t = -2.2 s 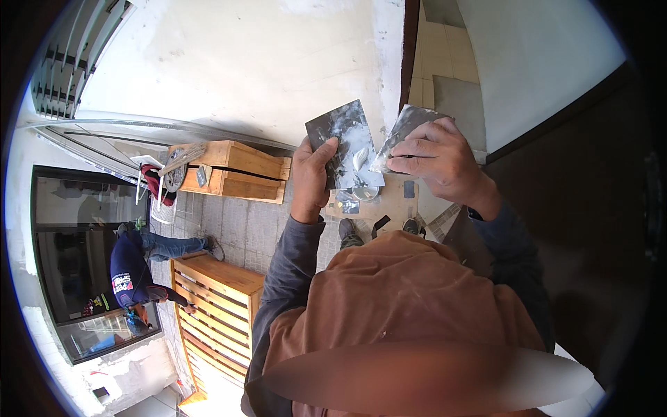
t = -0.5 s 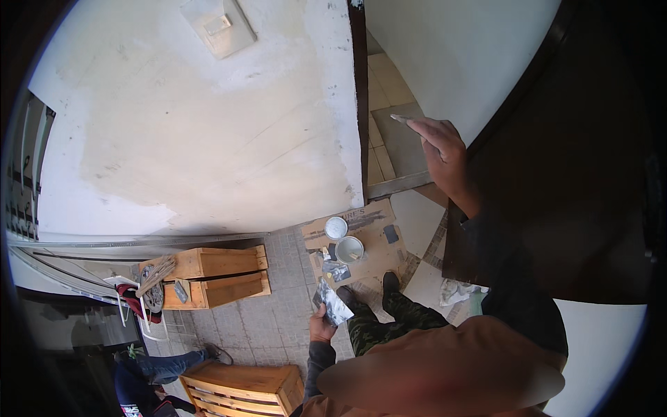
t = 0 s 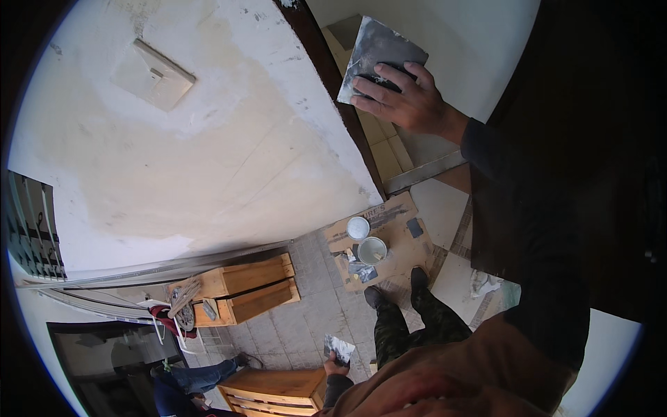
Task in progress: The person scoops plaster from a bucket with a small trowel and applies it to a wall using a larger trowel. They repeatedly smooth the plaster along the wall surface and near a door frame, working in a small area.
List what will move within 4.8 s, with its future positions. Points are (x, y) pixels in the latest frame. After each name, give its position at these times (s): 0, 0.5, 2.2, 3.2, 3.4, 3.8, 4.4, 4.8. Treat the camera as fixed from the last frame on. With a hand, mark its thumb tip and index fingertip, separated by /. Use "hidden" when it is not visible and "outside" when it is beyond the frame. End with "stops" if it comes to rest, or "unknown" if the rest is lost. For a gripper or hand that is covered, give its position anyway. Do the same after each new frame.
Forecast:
plaster-smeared metal scraper plate: (339, 349) (362, 330) (357, 331) (377, 330) (374, 332) (371, 324) stops
dark metal scraper plate: (380, 63) (385, 49) (377, 58) (383, 49) (370, 37) (348, 10) outside outside
left hand: (332, 352)/(335, 346) (353, 333)/(358, 327) (349, 333)/(352, 328) (370, 332)/(377, 327) (367, 332)/(375, 329) (364, 327)/(371, 322) stops
right hand: (375, 102)/(361, 98) (379, 86)/(364, 85) (381, 88)/(363, 85) (378, 88)/(360, 86) (368, 74)/(349, 75) (354, 43)/(333, 47) (354, 34)/(331, 38) (346, 23)/(329, 24)

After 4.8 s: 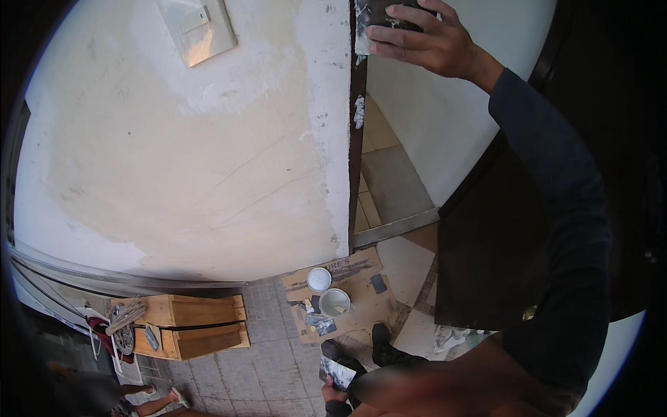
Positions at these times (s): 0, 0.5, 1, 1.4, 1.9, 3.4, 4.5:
plaster-smeared metal scraper plate: (337, 373) (335, 370) (332, 371) (331, 372) (330, 372) (307, 323) (287, 273)
dark metal scraper plate: (396, 17) (410, 23) (409, 28) (418, 28) (398, 34) (390, 230) (364, 267)
left hand: (328, 376)/(335, 370) (326, 374)/(332, 368) (324, 374)/(330, 368) (323, 375)/(328, 369) (323, 375)/(329, 371) (297, 325)/(300, 317) (283, 277)/(280, 265)
right hand: (399, 47)/(384, 43) (403, 61)/(384, 57) (401, 62)/(380, 61) (413, 60)/(385, 57) (398, 63)/(375, 63) (391, 240)/(384, 226) (370, 266)/(368, 256)

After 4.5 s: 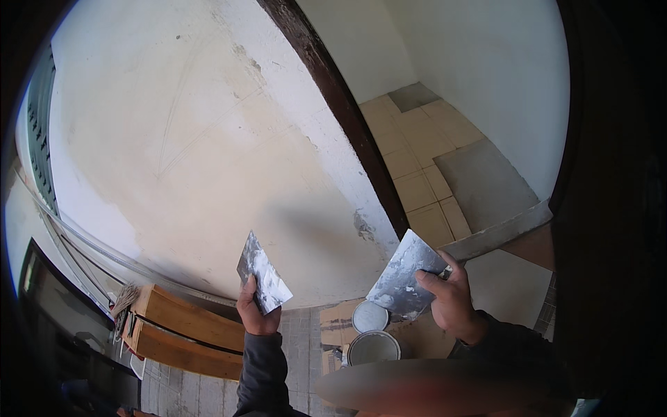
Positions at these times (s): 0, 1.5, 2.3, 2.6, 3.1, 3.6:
plaster-smeared metal scraper plate: (263, 275) (311, 339) (314, 334) (315, 335) (315, 333) (311, 330)
dark metal scraper plate: (407, 276) (317, 69) (326, 62) (317, 75) (305, 95) (314, 106)
left hand: (249, 277)/(255, 260) (301, 340)/(301, 329) (305, 336)/(307, 325) (306, 335)/(307, 325) (304, 335)/(306, 325) (299, 333)/(301, 321)
right hand: (420, 273)/(418, 252) (299, 71)/(298, 40) (294, 61)/(301, 42) (299, 81)/(302, 51) (314, 111)/(304, 86) (322, 127)/(312, 94)

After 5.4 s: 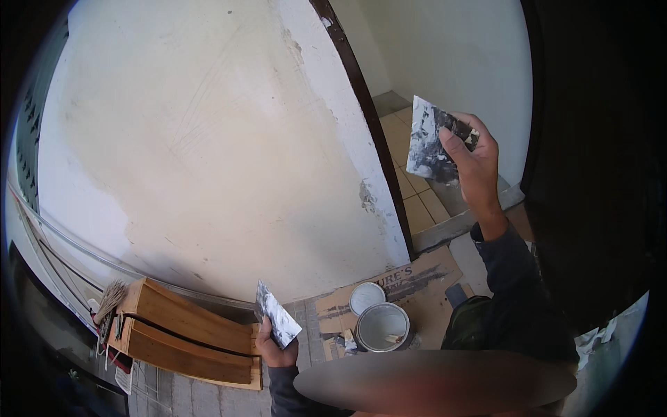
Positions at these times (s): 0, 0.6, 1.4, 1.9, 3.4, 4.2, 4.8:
plaster-smeared metal scraper plate: (276, 315) (265, 322) (264, 322) (277, 318) (279, 319) (357, 282) (296, 329)
dark metal scraper plate: (440, 142) (411, 179) (425, 152) (389, 102) (426, 127) (417, 248) (435, 188)
left hand: (264, 320)/(268, 309) (254, 325)/(259, 314) (254, 324)/(260, 315) (266, 317)/(270, 308) (265, 321)/(270, 310) (346, 281)/(344, 276) (285, 330)/(281, 322)
right hand: (439, 135)/(435, 124) (423, 189)/(414, 177) (419, 172)/(406, 168) (395, 120)/(385, 118) (431, 149)/(418, 141) (430, 263)/(415, 267) (434, 209)/(418, 206)

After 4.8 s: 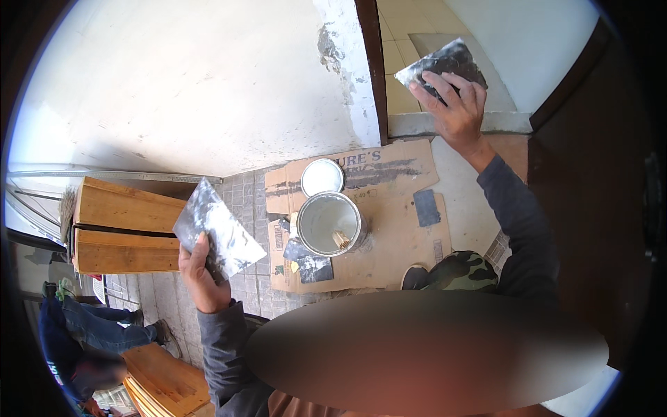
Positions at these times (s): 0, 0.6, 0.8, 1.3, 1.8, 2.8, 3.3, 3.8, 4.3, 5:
plaster-smeared metal scraper plate: (217, 231) (209, 256) (211, 255) (213, 256) (212, 260) (250, 254) (294, 233) (301, 221) (285, 224) (220, 241)
dark metal scraper plate: (443, 71) (425, 13) (419, 17) (420, 7) (422, 17) (395, 167) (365, 201) (364, 186) (355, 199) (403, 200)
left hand: (202, 236)/(201, 222) (194, 261)/(194, 249) (195, 260)/(195, 247) (198, 262)/(198, 249) (198, 264)/(197, 252) (232, 257)/(239, 244) (277, 234)/(285, 224) (288, 222)/(287, 212) (277, 225)/(276, 215) (205, 248)/(204, 237)
right hand: (434, 98)/(412, 85) (412, 49)/(393, 39) (409, 47)/(390, 39) (412, 44)/(392, 34) (413, 46)/(394, 38) (408, 178)/(392, 164) (381, 210)/(366, 199) (379, 210)/(361, 215) (369, 225)/(351, 226) (410, 199)/(399, 186)

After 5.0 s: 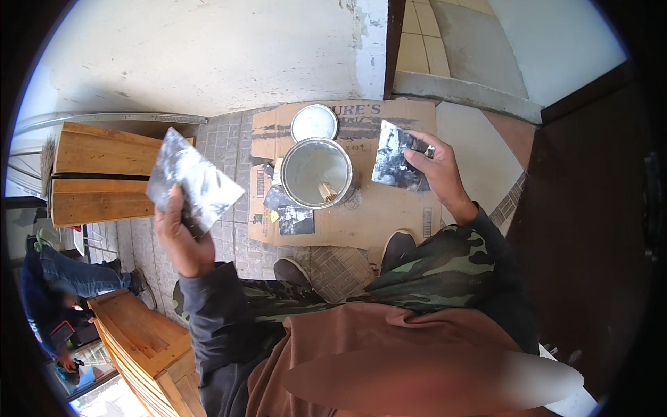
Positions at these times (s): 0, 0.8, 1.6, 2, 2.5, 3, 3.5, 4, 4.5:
plaster-smeared metal scraper plate: (193, 185) (157, 243) (165, 244) (164, 246) (164, 246) (165, 246) (166, 241) (167, 238) (173, 233)
dark metal scraper plate: (402, 158) (430, 72) (430, 70) (427, 75) (427, 76) (423, 78) (427, 76) (425, 70) (428, 88)
left hand: (174, 193)/(175, 180) (140, 257)/(140, 244) (159, 262)/(145, 245) (152, 261)/(145, 246) (149, 259)/(145, 246) (158, 262)/(147, 247) (150, 253)/(151, 242) (150, 246)/(153, 235) (157, 239)/(160, 229)
right hand: (411, 159)/(400, 142) (410, 83)/(400, 64) (410, 81)/(400, 62) (408, 84)/(397, 64) (407, 84)/(397, 66) (403, 84)/(395, 67) (410, 82)/(403, 65) (407, 82)/(399, 64) (413, 95)/(411, 77)

